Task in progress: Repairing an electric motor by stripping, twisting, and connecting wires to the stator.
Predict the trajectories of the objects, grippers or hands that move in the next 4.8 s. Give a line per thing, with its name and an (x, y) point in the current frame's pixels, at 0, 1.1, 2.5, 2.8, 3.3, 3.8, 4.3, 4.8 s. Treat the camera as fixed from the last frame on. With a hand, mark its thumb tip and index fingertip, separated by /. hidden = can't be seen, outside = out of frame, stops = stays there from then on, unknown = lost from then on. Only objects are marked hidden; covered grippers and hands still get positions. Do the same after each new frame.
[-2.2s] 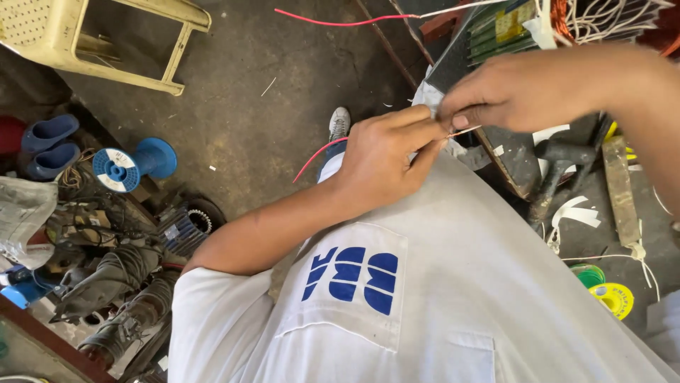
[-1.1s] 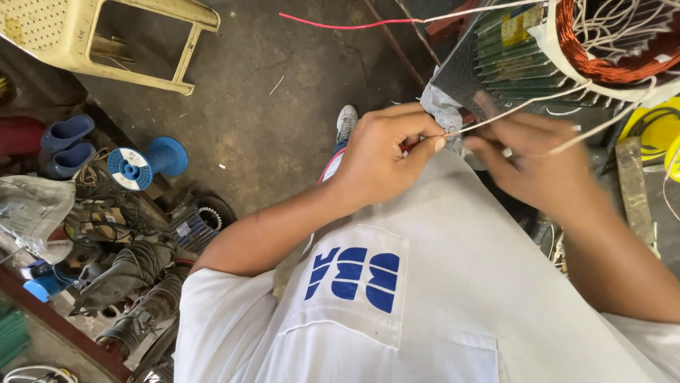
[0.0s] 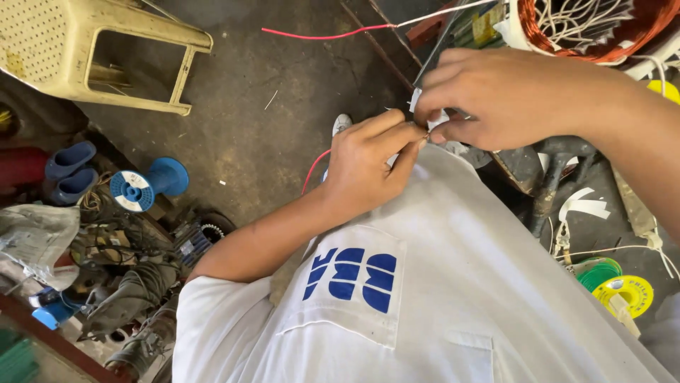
short red wire: (317, 163) (331, 157) (401, 146) hidden hidden hidden hidden (336, 137)
white sleeved stator lead: hidden (484, 114) (472, 122) (471, 121) (469, 119) (469, 119) stops
left hand: (416, 135)/(425, 141) (431, 129)/(431, 141) (438, 130)/(434, 146) stops
right hand: (439, 137)/(432, 128) (459, 143)/(448, 133) (472, 148)/(454, 124) (451, 127)/(460, 127) (451, 133)/(451, 119) (468, 148)/(456, 112) (456, 133)/(468, 126) (452, 136)/(460, 124)

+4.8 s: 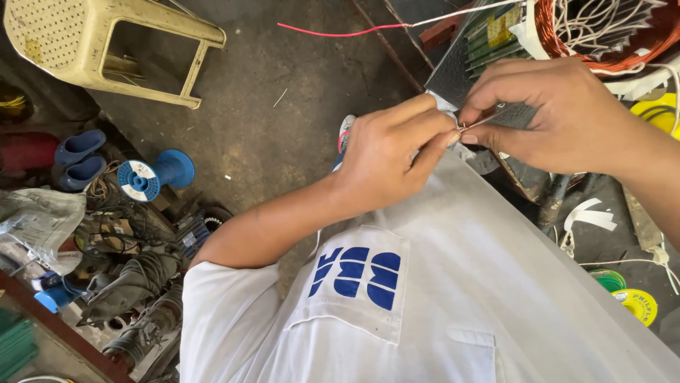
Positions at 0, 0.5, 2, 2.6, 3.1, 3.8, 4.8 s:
short red wire: (345, 133) hidden (342, 120) (340, 159) (413, 156) (388, 125) (388, 125)
white sleeved stator lead: (483, 119) hidden (489, 113) (502, 123) (524, 126) (506, 111) (506, 111)
pliers with yellowish handles: hidden hidden hidden hidden hidden (491, 239) (491, 266)
left hand: (452, 129)/(444, 140) (457, 124)/(454, 140) (449, 135)/(435, 145) (443, 140)/(445, 144) (458, 143)/(453, 150) (491, 232)/(523, 232) (450, 228)/(461, 213)
right hand: (461, 137)/(469, 125) (472, 127)/(472, 120) (527, 299)/(533, 300) (566, 262)/(586, 256) (549, 302)/(581, 250) (515, 248)/(491, 238) (541, 352)/(503, 278)

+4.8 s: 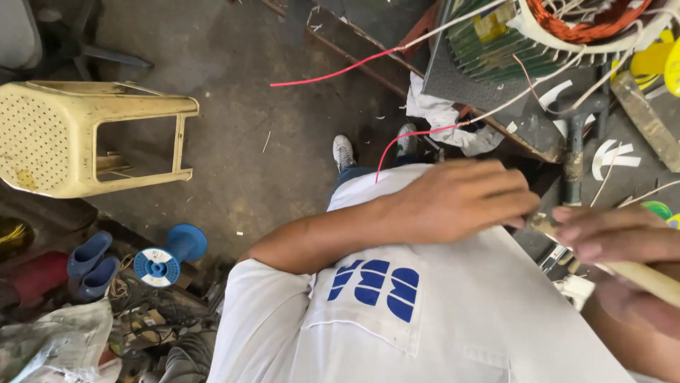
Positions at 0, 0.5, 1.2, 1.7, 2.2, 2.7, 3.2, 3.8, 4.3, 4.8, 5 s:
short red wire: (398, 137) (398, 137) hidden hidden (358, 145) (359, 129) (355, 131) (425, 141) (422, 145) (353, 133) (353, 134)
white sleeved stator lead: (526, 91) (526, 91) (533, 90) (537, 90) (540, 86) (535, 91) (534, 94) (527, 82) (528, 76) stops
pliers with yellowish handles: (584, 245) (525, 232) (487, 145) (484, 147) (495, 137) (519, 181) (524, 180) (481, 144) (468, 118) (483, 141) (481, 142)
left hand: (525, 220)/(531, 203) (514, 203)/(515, 207) (466, 124)/(480, 120) (471, 125)/(484, 130) (470, 118)/(474, 126) (469, 121)/(459, 138) (468, 122)/(455, 151) (465, 119)/(461, 136) (467, 117)/(469, 131) (455, 120)/(468, 118) (455, 116)/(467, 116)
right hand: outside/(596, 251) (502, 248)/(502, 226) (481, 150)/(496, 152) (473, 140)/(491, 150) (480, 150)/(484, 152) (515, 202)/(504, 226) (520, 200)/(528, 236) (467, 162)/(474, 167) (445, 127)/(451, 123) (469, 156)/(478, 166) (465, 156)/(477, 167)

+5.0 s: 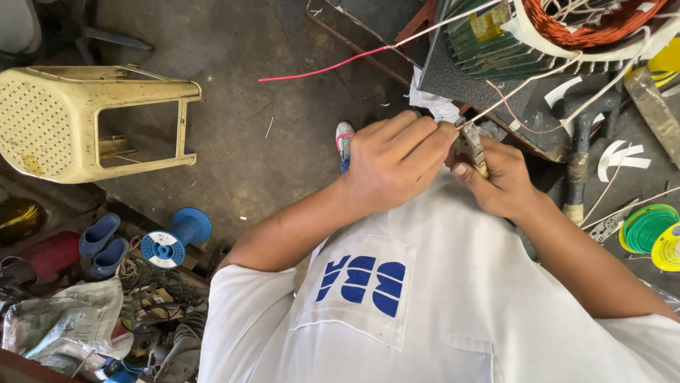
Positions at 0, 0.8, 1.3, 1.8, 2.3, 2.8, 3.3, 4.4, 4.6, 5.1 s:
short red wire: (344, 135) hidden hidden (394, 213) hidden hidden hidden (423, 135) (423, 133) (420, 129)
white sleeved stator lead: (524, 86) (526, 88) (526, 89) (528, 94) (524, 98) (509, 98) (507, 94) hidden hidden hidden
pliers with yellowish handles: (474, 149) (461, 134) (462, 137) (455, 114) (463, 129) (453, 132) (450, 127) (506, 100) stops
left hand: (437, 132)/(449, 133) (449, 132)/(454, 139) (452, 134)/(458, 148) (455, 135)/(460, 144) (440, 131)/(449, 133) (426, 137)/(430, 135) (423, 126)/(428, 128) (414, 140)/(416, 136) (444, 146)/(430, 111) (446, 128)/(433, 113)
right hand: (457, 163)/(470, 174) (438, 145)/(431, 139) (448, 151)/(451, 151) (441, 146)/(442, 113) (439, 140)/(441, 138) (432, 143)/(434, 140) (434, 143)/(441, 148) (577, 70)/(573, 81) (558, 54)/(566, 77) (568, 69)/(556, 35)

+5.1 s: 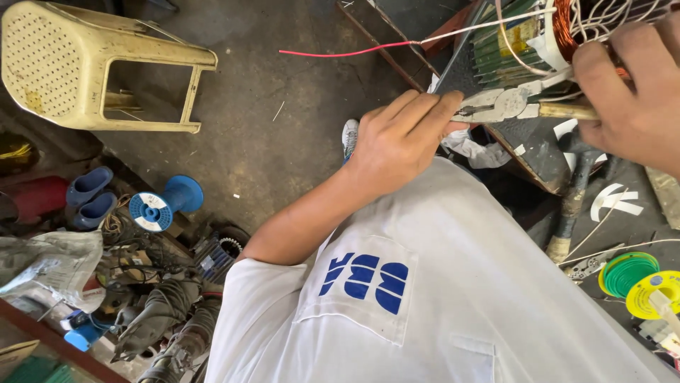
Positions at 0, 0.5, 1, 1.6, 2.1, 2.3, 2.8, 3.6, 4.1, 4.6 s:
short red wire: (440, 116) (438, 113) (424, 127) (430, 100) (408, 120) stops
white sleeved stator lead: hidden hidden (541, 96) (524, 90) (540, 97) stops
pliers with yellowish handles: (523, 104) (524, 112) (516, 215) (594, 268) (600, 287) stops
white sleeved lead with bare copper end: (510, 51) (510, 51) (510, 51) (510, 51) (510, 51) (536, 164) (591, 139) (587, 117) (592, 156) (630, 204)
short red wire: hidden hidden hidden hidden hidden hidden hidden hidden outside (303, 117)
left hand: (467, 118)/(456, 100) (456, 117)/(454, 85) (459, 125)/(465, 125) (423, 106)/(429, 112) (317, 135)/(322, 138) (316, 131)/(323, 134) outside outside outside (293, 67)/(300, 58)
right hand: (593, 88)/(589, 50) (586, 125)/(581, 93) (525, 257)/(508, 233) (552, 278)/(574, 282) (618, 203)/(669, 158) (583, 164)/(572, 138) (559, 141)/(573, 132) (598, 125)/(593, 120) (622, 134)/(672, 84) (574, 151)/(630, 100)

